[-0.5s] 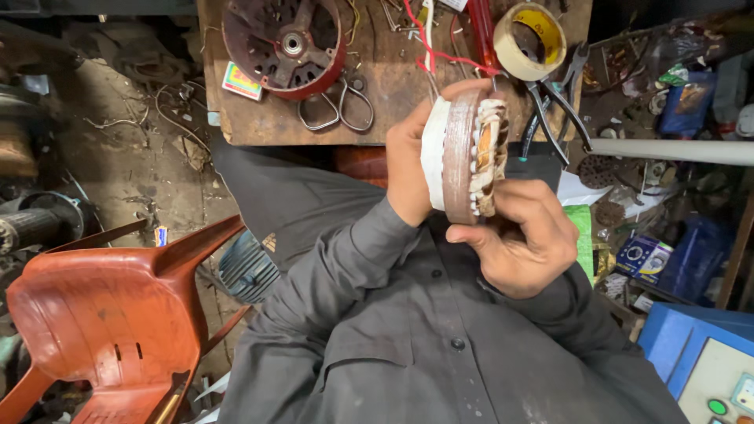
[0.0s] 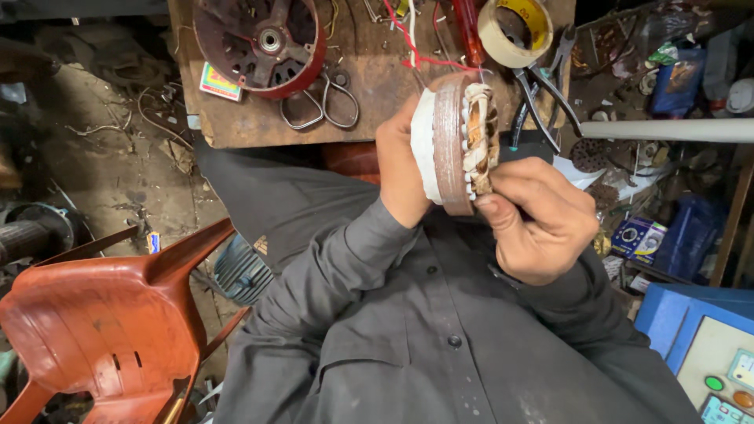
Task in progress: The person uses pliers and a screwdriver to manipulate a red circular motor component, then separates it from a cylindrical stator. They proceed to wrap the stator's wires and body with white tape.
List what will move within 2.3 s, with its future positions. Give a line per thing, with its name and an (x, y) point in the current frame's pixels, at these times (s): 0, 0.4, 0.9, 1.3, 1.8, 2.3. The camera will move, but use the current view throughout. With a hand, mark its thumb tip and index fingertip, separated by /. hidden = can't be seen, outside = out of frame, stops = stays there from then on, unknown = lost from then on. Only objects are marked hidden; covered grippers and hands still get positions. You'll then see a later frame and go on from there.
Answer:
motor stator with white tape and lead wires: (454, 144) (445, 142) (457, 136) (469, 137) (468, 145) (462, 144)
left hand: (460, 120)/(461, 83) (450, 118)/(447, 79) (423, 109)/(416, 64) (431, 121)/(414, 104) (441, 133)/(434, 105) (395, 126)/(407, 90)
right hand: (477, 187)/(492, 179) (475, 179)/(481, 190) (458, 206)/(468, 135) (524, 190)/(484, 155) (499, 212)/(473, 135) (473, 201)/(482, 131)

